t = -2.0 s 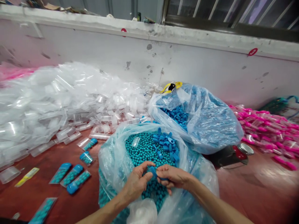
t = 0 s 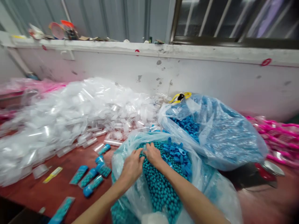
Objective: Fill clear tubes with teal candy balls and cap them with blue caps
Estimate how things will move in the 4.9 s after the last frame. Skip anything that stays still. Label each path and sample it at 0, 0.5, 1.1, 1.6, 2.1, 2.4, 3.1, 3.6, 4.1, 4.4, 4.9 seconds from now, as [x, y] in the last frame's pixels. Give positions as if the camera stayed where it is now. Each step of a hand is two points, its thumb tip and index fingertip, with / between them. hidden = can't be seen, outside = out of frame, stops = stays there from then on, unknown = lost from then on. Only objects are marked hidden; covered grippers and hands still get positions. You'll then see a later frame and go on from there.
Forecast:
clear candy tube: [145, 150] [156, 171] [165, 165] [160, 168] [156, 170] [154, 169] [161, 174] [164, 181] [163, 183] [157, 178] [160, 179]
blue cap: hidden hidden hidden hidden hidden [167, 163] [166, 172] [168, 180] [166, 179] [160, 172] [159, 171]
left hand: [144, 157]/[145, 149] [153, 174]/[153, 176] [171, 164]/[167, 164] [161, 165]/[160, 168] [158, 170]/[155, 170] [158, 169]/[157, 169] [163, 178]/[163, 166] [167, 184]/[169, 172] [165, 181]/[167, 175] [162, 174]/[161, 169] [163, 174]/[163, 167]
right hand: [145, 152]/[146, 147] [161, 175]/[157, 172] [174, 164]/[171, 158] [179, 170]/[168, 162] [163, 170]/[162, 172] [170, 167]/[166, 163] [167, 168]/[165, 173] [172, 181]/[170, 183] [168, 177]/[165, 181] [170, 166]/[170, 166] [158, 195]/[158, 166]

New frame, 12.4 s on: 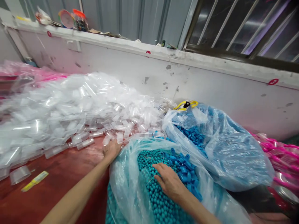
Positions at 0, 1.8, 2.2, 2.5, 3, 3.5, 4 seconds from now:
clear plastic tube: hidden [156, 160] [157, 163] [161, 164] [156, 170] hidden hidden
left hand: [121, 143]/[117, 142] [152, 169]/[153, 153] [154, 170]/[158, 152] [155, 170]/[157, 165] unknown
right hand: [155, 176]/[150, 166] [170, 170]/[170, 155] [163, 162]/[157, 156] [168, 161]/[165, 161] [161, 174]/[156, 164] [168, 208]/[162, 205] [173, 182]/[167, 165]

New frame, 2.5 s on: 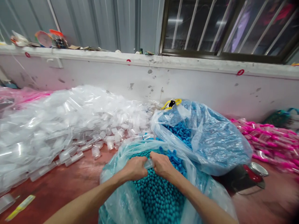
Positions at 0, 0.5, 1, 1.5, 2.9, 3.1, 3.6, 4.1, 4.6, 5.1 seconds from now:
clear plastic tube: [149, 164] [145, 171] hidden hidden hidden hidden hidden hidden hidden hidden
handful of clear tubes: hidden hidden hidden hidden [125, 133] [123, 132] [124, 118] [137, 148] [142, 148] [142, 148]
right hand: [156, 160]/[154, 160] [149, 173]/[144, 165] [157, 204]/[151, 202] [162, 179]/[156, 163] [134, 127]/[133, 129] [128, 128]/[128, 130] [132, 124]/[131, 122] [141, 156]/[136, 151] [140, 169]/[134, 163] [139, 143]/[136, 145]

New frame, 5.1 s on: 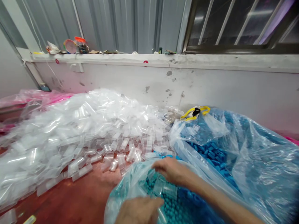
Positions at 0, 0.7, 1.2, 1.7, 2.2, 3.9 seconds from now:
handful of clear tubes: hidden [146, 154] [170, 163] [169, 192] hidden hidden
left hand: [148, 205]/[158, 197] [138, 158]/[142, 153] [155, 170]/[158, 161] [173, 213]/[184, 191] [153, 209]/[169, 191] [151, 207]/[164, 190]
right hand: [158, 171]/[154, 173] [149, 156]/[145, 153] [174, 169]/[172, 165] outside [174, 192]/[168, 175] [155, 213]/[153, 207]

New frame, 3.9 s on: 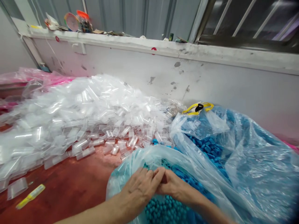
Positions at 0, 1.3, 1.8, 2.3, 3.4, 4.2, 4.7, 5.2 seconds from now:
handful of clear tubes: hidden [145, 136] [147, 134] [181, 139] hidden hidden hidden hidden
right hand: [154, 191]/[152, 186] [154, 131]/[155, 132] [147, 130]/[150, 127] [167, 149]/[163, 141] [190, 209]/[182, 206] outside outside [175, 175]/[169, 172]

